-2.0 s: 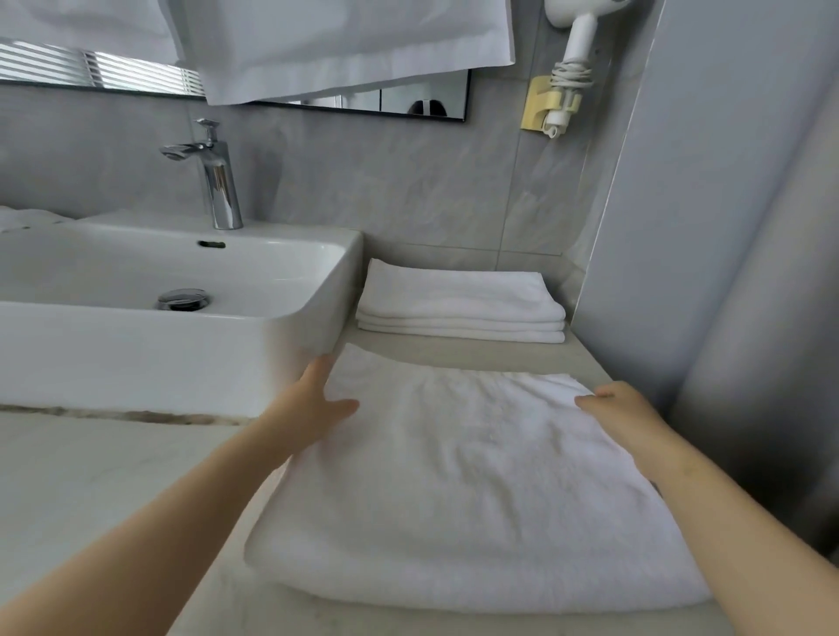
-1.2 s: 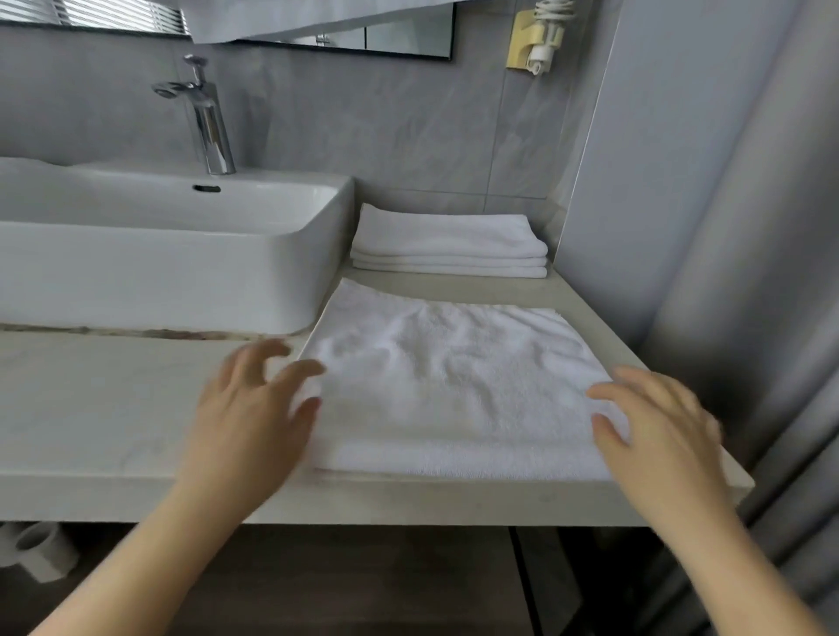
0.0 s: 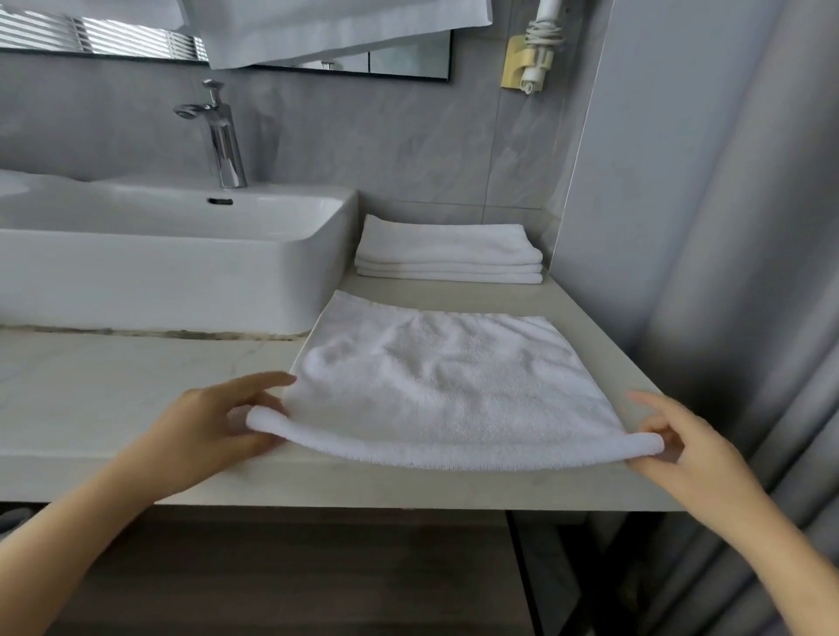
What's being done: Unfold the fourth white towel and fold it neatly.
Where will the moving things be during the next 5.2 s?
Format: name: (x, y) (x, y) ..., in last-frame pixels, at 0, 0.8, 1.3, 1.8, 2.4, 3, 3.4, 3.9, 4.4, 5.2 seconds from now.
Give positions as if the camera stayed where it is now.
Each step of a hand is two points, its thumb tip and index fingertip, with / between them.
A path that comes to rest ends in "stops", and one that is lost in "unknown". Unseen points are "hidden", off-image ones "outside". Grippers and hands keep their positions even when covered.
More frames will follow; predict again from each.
white hand towel: (448, 383) (450, 385) (456, 394) (460, 353) (457, 335) (454, 343) (458, 350) (466, 354) (454, 357) (455, 356)
left hand: (286, 436)/(299, 387) (309, 378)/(327, 322) (308, 361)/(332, 352) (318, 329)/(313, 342) (324, 327)/(327, 341) (314, 317)/(312, 330) (341, 314)/(314, 300) (366, 319)/(375, 269) (439, 309)/(433, 313) (428, 302)/(410, 314)
right hand: (617, 455)/(614, 404) (544, 405)/(545, 372) unknown

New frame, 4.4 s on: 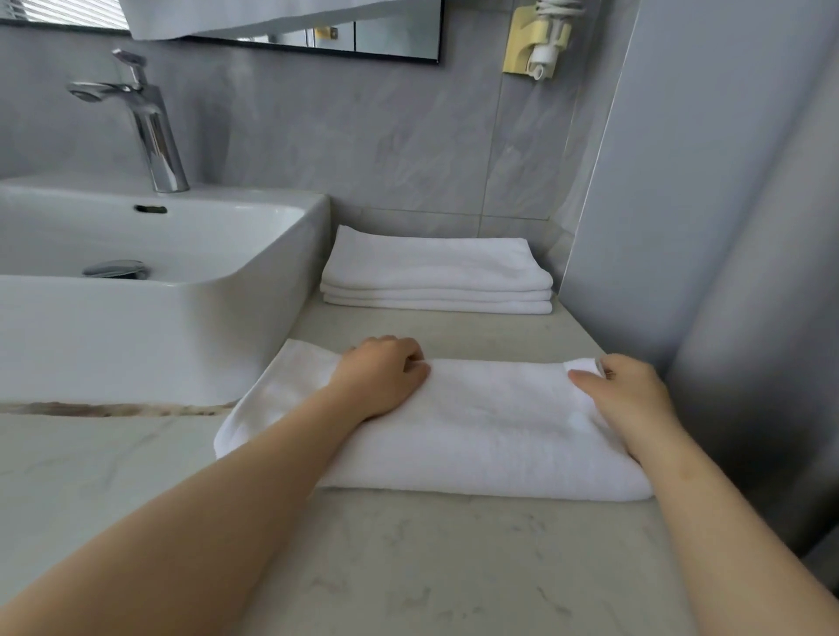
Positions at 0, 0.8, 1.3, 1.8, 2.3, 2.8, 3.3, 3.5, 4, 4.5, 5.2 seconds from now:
white hand towel: (443, 422) (444, 422) (450, 421) (455, 427) (445, 433) (440, 424) (447, 430) (447, 430) (447, 430) (448, 429) (472, 346)
left hand: (424, 359)/(416, 361) (410, 350)/(384, 369) (394, 348)/(351, 364) (299, 404)/(297, 370) (253, 427)/(266, 421) (415, 444)/(423, 400) (432, 444)/(430, 398) (421, 433)/(408, 386) (352, 394)/(355, 366) (307, 409)/(253, 407) (316, 290)/(312, 302)
right hand: (575, 371)/(596, 389) (578, 365)/(583, 362) (592, 365)/(587, 357) (601, 388)/(616, 357) (624, 454)/(627, 428) (433, 463)/(434, 412) (490, 483)/(490, 430) (552, 457)/(573, 417) (528, 400)/(554, 379) (602, 429)/(645, 448) (616, 327)/(626, 345)

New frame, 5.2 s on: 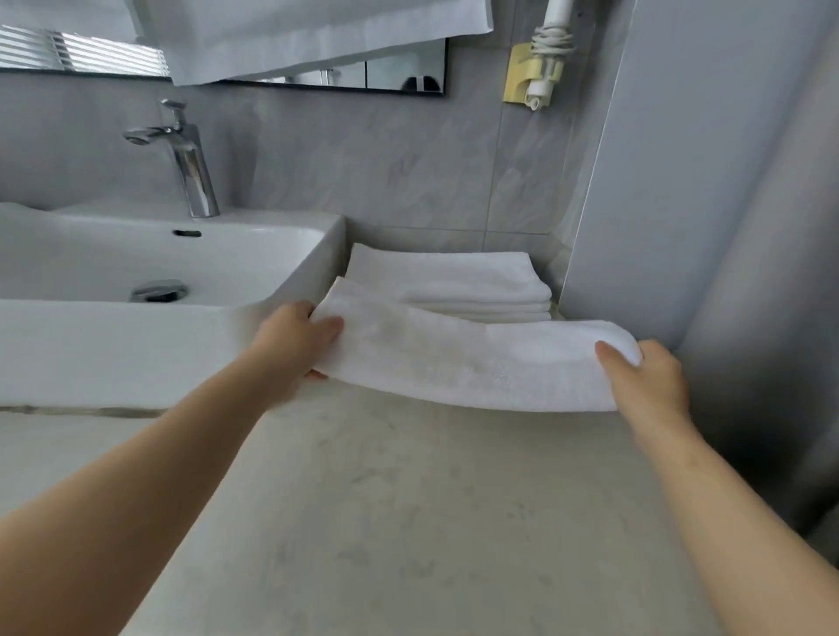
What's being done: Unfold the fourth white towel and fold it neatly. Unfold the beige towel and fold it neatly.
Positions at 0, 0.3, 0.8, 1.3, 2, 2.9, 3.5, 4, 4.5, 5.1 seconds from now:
white hand towel: (472, 361) (458, 264) (448, 256) (446, 272) (439, 270) stops
left hand: (336, 313)/(332, 323) (346, 231)/(342, 233) (351, 250)/(345, 252) (344, 270)/(342, 259) (377, 276)/(378, 270) (254, 537)/(252, 487) (191, 504)/(189, 462) outside outside outside
right hand: (601, 343)/(611, 359) (561, 243)/(572, 251) (528, 240)/(537, 249) (523, 264)/(532, 266) (502, 280)/(515, 266) (304, 509)/(322, 446) (233, 473)/(245, 421) outside outside outside

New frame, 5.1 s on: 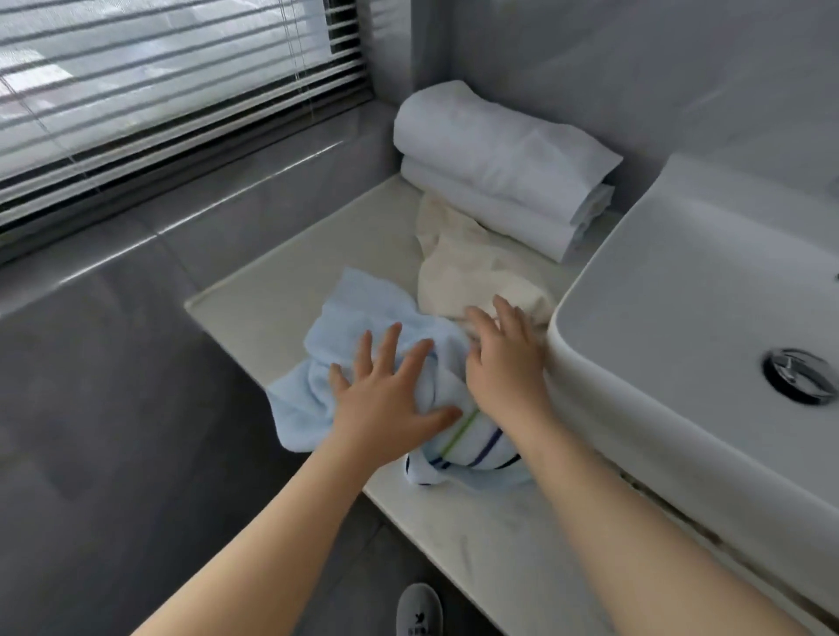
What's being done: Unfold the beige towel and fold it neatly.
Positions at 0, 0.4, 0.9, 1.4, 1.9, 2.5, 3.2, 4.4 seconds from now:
beige towel with red stripe: (475, 269) (480, 269) (483, 271) (601, 354) outside outside outside outside
left hand: (457, 405)/(429, 336) (419, 367)/(392, 322) (409, 357)/(388, 308) (523, 359)/(481, 257) outside outside outside outside
right hand: (477, 340)/(467, 301) (448, 327)/(482, 283) (495, 310)/(499, 281) (675, 355)/(674, 327) outside outside outside outside

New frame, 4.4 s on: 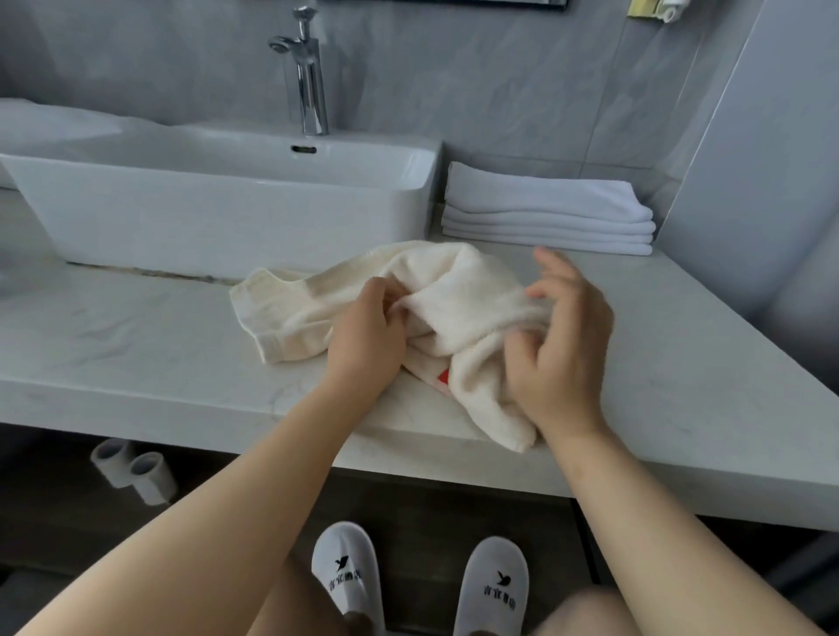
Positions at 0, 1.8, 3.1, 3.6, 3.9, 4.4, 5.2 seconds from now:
beige towel with red stripe: (419, 312) (517, 377) (515, 405) (511, 409) (509, 405) (513, 406) (538, 371)
left hand: (394, 299)/(397, 296) (490, 342)/(487, 290) (479, 346)/(466, 337) (411, 354)/(424, 337) (498, 321)/(493, 303) (487, 303)/(497, 264) (478, 282)/(479, 237)
right hand: (523, 317)/(526, 276) (569, 268)/(570, 282) (568, 306)/(544, 280) (615, 325)/(645, 301) (546, 325)/(540, 332) (578, 310)/(580, 303) (625, 258)/(648, 228)

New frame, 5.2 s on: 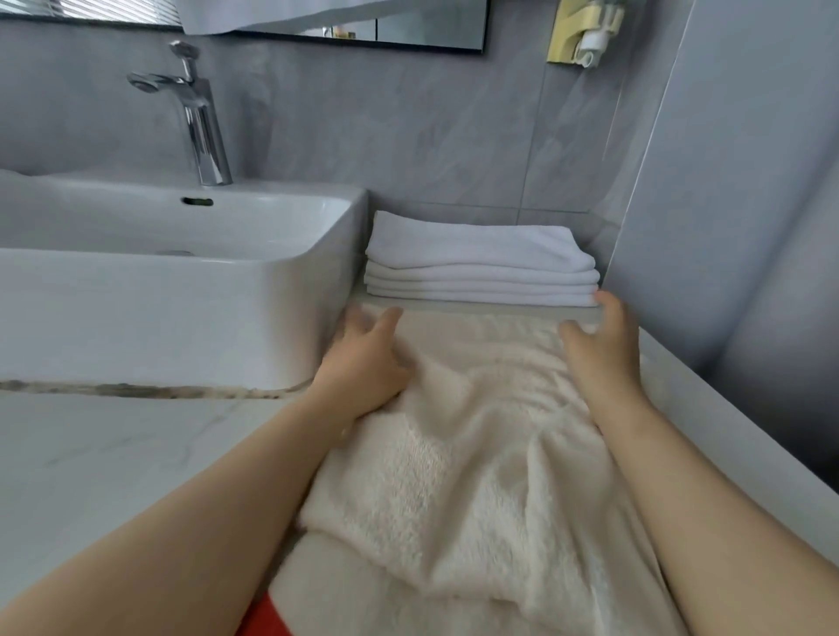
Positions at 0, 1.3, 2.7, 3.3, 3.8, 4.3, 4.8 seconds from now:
beige towel with red stripe: (478, 472) (475, 515) (489, 541) (504, 562) (513, 581) (515, 556) (468, 436)
left hand: (397, 360)/(399, 302) (456, 413)/(437, 369) (387, 448)/(418, 434) (400, 523)/(422, 496) outside/(434, 550) (384, 505)/(395, 520) (386, 369)/(370, 376)
right hand: (569, 323)/(590, 285) (585, 432)/(585, 398) (495, 487)/(483, 442) outside/(446, 571) outside (530, 422)/(521, 454) (552, 363)/(560, 344)

